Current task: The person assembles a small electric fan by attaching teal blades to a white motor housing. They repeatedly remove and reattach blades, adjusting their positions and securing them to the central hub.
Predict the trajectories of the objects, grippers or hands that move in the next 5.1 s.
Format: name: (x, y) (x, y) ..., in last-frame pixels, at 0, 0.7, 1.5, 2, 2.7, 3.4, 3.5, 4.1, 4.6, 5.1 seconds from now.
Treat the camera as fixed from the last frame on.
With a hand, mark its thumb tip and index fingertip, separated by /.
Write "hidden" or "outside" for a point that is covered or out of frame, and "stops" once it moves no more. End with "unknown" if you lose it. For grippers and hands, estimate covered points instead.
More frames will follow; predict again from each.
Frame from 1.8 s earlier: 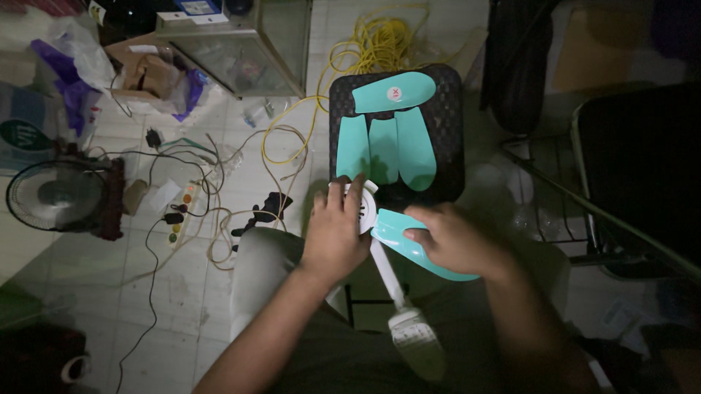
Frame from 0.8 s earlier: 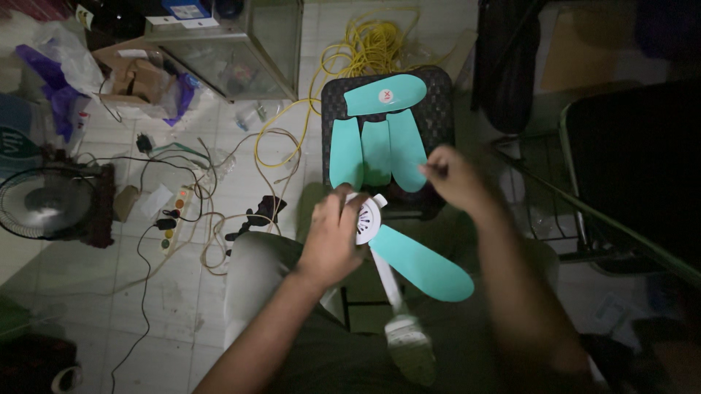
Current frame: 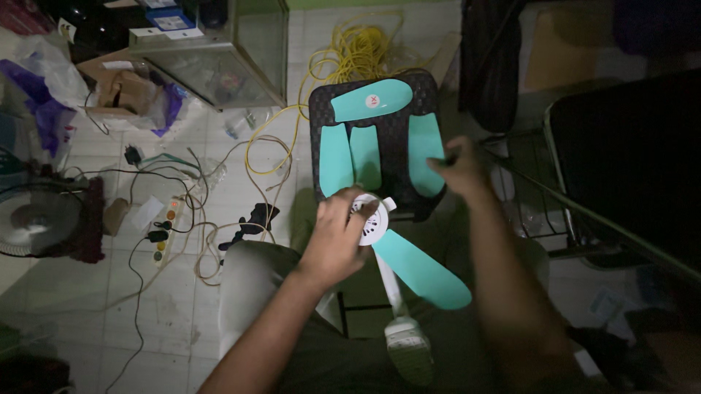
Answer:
white fan motor housing with clamp arm: (367, 220) (370, 219) (369, 221) (368, 220) (367, 220) (367, 220) (368, 220) (373, 219) (385, 214) (383, 211)
teal fan blade: (426, 154) (441, 179) (428, 191) (428, 190) (422, 193) (417, 195) (418, 195) (420, 198) (442, 199) (442, 202)
left hand: (365, 244)/(374, 203) (365, 244)/(378, 202) (364, 243)/(380, 202) (362, 244)/(378, 202) (365, 244)/(377, 202) (368, 242)/(378, 202) (367, 240)/(378, 201) (370, 238)/(385, 201) (378, 243)/(372, 203) (393, 230)/(369, 209)
right hand: (426, 162)/(450, 145) (439, 164)/(441, 159) (420, 175)/(427, 169) (421, 174)/(429, 167) (415, 178)/(424, 172) (410, 177)/(420, 172) (409, 177)/(419, 174) (416, 176)/(424, 172) (438, 180)/(446, 175) (437, 183)/(446, 178)

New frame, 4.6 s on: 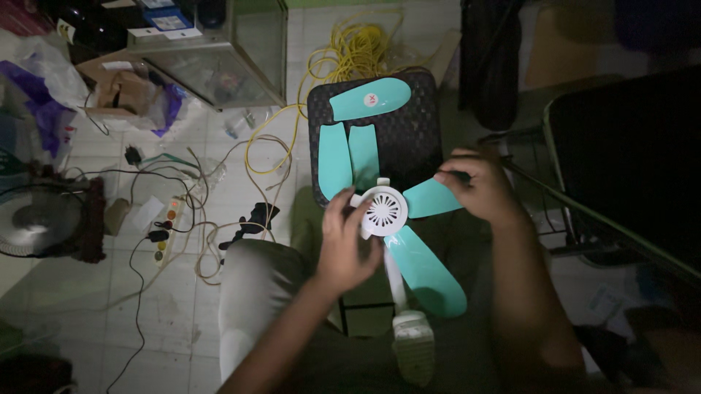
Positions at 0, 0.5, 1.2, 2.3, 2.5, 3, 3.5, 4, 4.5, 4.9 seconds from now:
white fan motor housing with clamp arm: (382, 211) (381, 209) (367, 208) (332, 205) (326, 203) (317, 198) (322, 207) (323, 201) (330, 201) (331, 204)
teal fan blade: (427, 273) (423, 273) (400, 276) (309, 278) (304, 276) (288, 270) (289, 274) (296, 266) stops
teal fan blade: (438, 196) (440, 199) (438, 207) (391, 253) (385, 251) (371, 249) (368, 258) (367, 246) (375, 247) (377, 251)
teal fan blade with broken tip: (364, 156) (364, 156) (364, 156) (364, 156) (364, 156) (364, 156) (377, 161) (393, 161) (379, 178) (377, 181)
left hand: (375, 241)/(369, 200) (390, 227)/(367, 206) (380, 214)/(359, 193) (335, 220)/(332, 183) (329, 217)/(328, 179) (319, 213)/(319, 173) (325, 221)/(326, 179) (326, 216)/(322, 174) (335, 219)/(330, 178) (335, 220)/(331, 179)
right hand: (435, 177)/(444, 172) (435, 180)/(444, 176) (430, 185)/(436, 186) (391, 199)/(400, 190) (386, 174)/(401, 162) (389, 169)/(403, 155) (387, 161)/(401, 157) (403, 148)/(403, 137) (376, 175)/(377, 163) (374, 180)/(375, 170)

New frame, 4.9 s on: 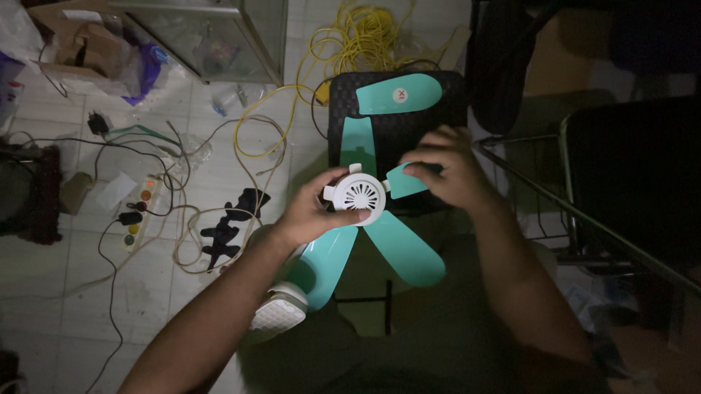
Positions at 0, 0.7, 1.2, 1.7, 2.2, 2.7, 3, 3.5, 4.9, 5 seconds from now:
white fan motor housing with clamp arm: (358, 199) (357, 203) (356, 207) (358, 214) (361, 215) (367, 219) (368, 221) (368, 221) (372, 228) (372, 230)
teal fan blade: (325, 265) (325, 267) (323, 269) (318, 276) stops
teal fan blade: (406, 251) (402, 252) (397, 255) (398, 267) (400, 272) (398, 274) (399, 276) (399, 277) (392, 280) (392, 282)
teal fan blade with broken tip: (413, 178) (404, 185) (409, 181) (415, 189) (420, 191) (425, 199) (427, 201) (427, 202) (431, 215) (431, 217)
teal fan blade with round sticker: (399, 95) (399, 95) (399, 95) (397, 98) (408, 108) (402, 152) (397, 157) (395, 161) (384, 171) (385, 172)
left hand: (364, 217)/(356, 173) (364, 219)/(355, 178) (361, 225)/(353, 183) (360, 232)/(357, 200) (361, 234)/(361, 198) (366, 243)/(367, 205) (366, 244)/(367, 207) stops
right hand: (403, 176)/(405, 166) (392, 180)/(395, 172) (404, 143)/(400, 136) (392, 103)/(392, 69) (407, 106)/(408, 95) (399, 147)/(392, 142) (391, 154)/(384, 151) (389, 158)/(382, 155) (373, 173)/(371, 176) (374, 174)/(373, 179)

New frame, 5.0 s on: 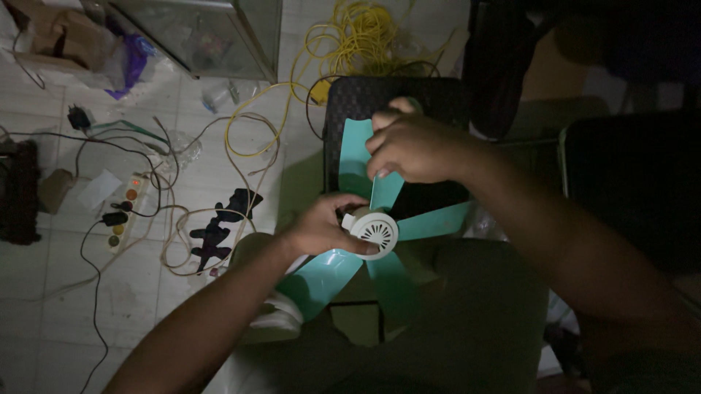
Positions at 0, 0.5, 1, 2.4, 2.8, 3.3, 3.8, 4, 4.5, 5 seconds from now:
white fan motor housing with clamp arm: (373, 234) (372, 237) (368, 226) (370, 242) (371, 251) (374, 265) (375, 267) (376, 266) (379, 271) (382, 273)
teal fan blade: (321, 281) (320, 284) (338, 239) (281, 252) (279, 234) (286, 228) (288, 230) (287, 230) (291, 230) (294, 231)
teal fan blade: (393, 287) (390, 284) (373, 293) (354, 316) (333, 321) (325, 330) stops
teal fan blade with broken tip: (435, 222) (431, 223) (436, 243) (426, 273) (415, 297) (415, 326) (416, 327) (416, 327) (417, 332) (417, 335)
teal fan blade with round sticker: (390, 176) (386, 182) (403, 176) (417, 197) (440, 217) (455, 243) (457, 245) (459, 245) (462, 255) (462, 259)
teal fan blade: (355, 158) (355, 158) (355, 158) (367, 150) (408, 160) (402, 192) (398, 199) (397, 200) (394, 206) (394, 209)
left hand: (370, 253)/(371, 211) (369, 252)/(372, 210) (363, 254)/(347, 201) (374, 275)/(350, 222) (364, 289)/(358, 227) (359, 304)/(365, 242) (359, 307)/(364, 243) (359, 307)/(366, 243) (362, 308)/(372, 246) (360, 312)/(374, 250)
right hand: (378, 178)/(376, 182) (379, 184)/(373, 189) (391, 171)/(386, 171) (362, 147)/(378, 130) (403, 155)/(393, 145) (395, 191)/(386, 179) (393, 201)/(386, 191) (391, 202)/(386, 193) (387, 210)/(384, 199) (386, 215)/(384, 206)

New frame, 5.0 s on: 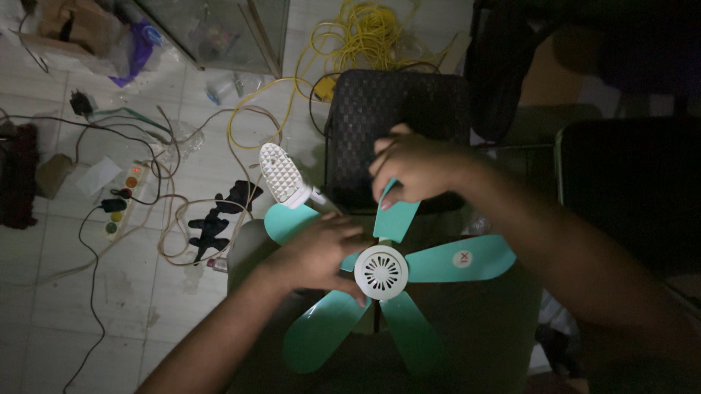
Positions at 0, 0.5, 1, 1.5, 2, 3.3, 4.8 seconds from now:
white fan motor housing with clamp arm: (381, 271) (381, 274) (382, 276) (382, 279) (387, 263) (413, 158) (420, 160)
teal fan blade: (296, 227) (298, 226) (301, 225) (302, 225) (296, 224) (351, 196) (345, 201)
teal fan blade: (323, 329) (322, 331) (320, 331) (318, 331) (330, 323) (438, 227) (429, 228)
teal fan blade with broken tip: (414, 333) (414, 335) (412, 337) (407, 339) (414, 311) (495, 154) (500, 165)
teal fan blade with round sticker: (461, 259) (464, 265) (464, 269) (463, 276) (458, 249) (453, 62) (477, 65)
teal fan blade: (398, 207) (399, 210) (400, 213) (398, 218) (392, 203) (342, 106) (349, 90)
left hand: (359, 309)/(375, 249) (359, 310)/(374, 248) (360, 309)/(375, 252) (361, 308)/(373, 254) (371, 298)/(373, 239) (422, 196)/(400, 156) (283, 184)/(293, 176)
right hand: (388, 214)/(386, 205) (389, 217)/(386, 206) (389, 222)/(386, 211) (387, 228)/(385, 218) (386, 213)/(362, 189) (421, 164)/(405, 167) (441, 169)/(419, 159)

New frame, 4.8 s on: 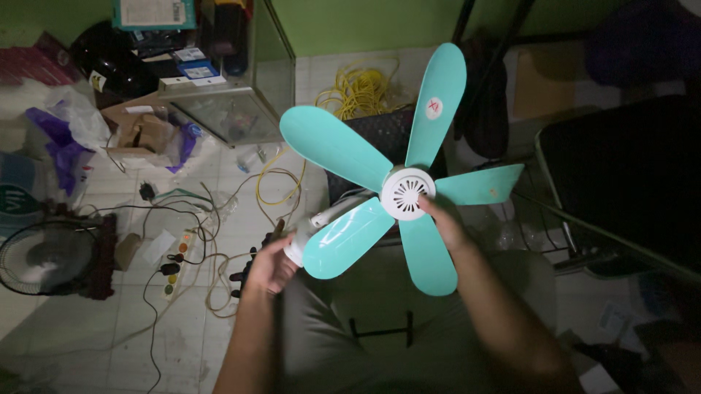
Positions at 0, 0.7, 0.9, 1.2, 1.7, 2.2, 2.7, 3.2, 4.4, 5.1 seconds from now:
white fan motor housing with clamp arm: (406, 194) (390, 180) (378, 185) (370, 189) (350, 177) (351, 147) (334, 139) (361, 142) (407, 151) (392, 170)
teal fan blade: (345, 241) (322, 220) (311, 225) (303, 224) (284, 211) (284, 181) (271, 177) (423, 141) (409, 212) (407, 239)
teal fan blade: (427, 255) (405, 250) (394, 255) (380, 260) (360, 252) (364, 218) (357, 204) (375, 85) (369, 128) (340, 195)
teal fan blade with broken tip: (480, 186) (463, 182) (450, 189) (443, 199) (426, 191) (408, 160) (395, 144) (311, 112) (382, 59) (346, 122)
teal fan blade with round sticker: (435, 107) (426, 95) (414, 102) (409, 112) (391, 97) (378, 93) (354, 87) (305, 186) (471, 73) (429, 90)
teal fan blade: (334, 147) (322, 124) (313, 129) (311, 132) (290, 118) (301, 101) (287, 104) (394, 209) (471, 225) (475, 180)
left hand: (291, 233)/(303, 226) (298, 236)/(305, 229) (332, 258)/(317, 221) (380, 257)/(363, 220) (369, 233)/(381, 221) (377, 230)/(376, 214) (368, 229)/(365, 217) (373, 239)/(378, 226) (364, 243)/(351, 230) (378, 287)/(365, 259)
right hand: (422, 198)/(403, 193) (403, 185)/(383, 180) (391, 189)/(370, 186) (379, 195)/(358, 198) (355, 194)/(334, 185) (405, 186)/(413, 154) (356, 299)/(348, 290) (411, 184)/(416, 147) (406, 226)/(415, 172) (406, 190)/(393, 188)

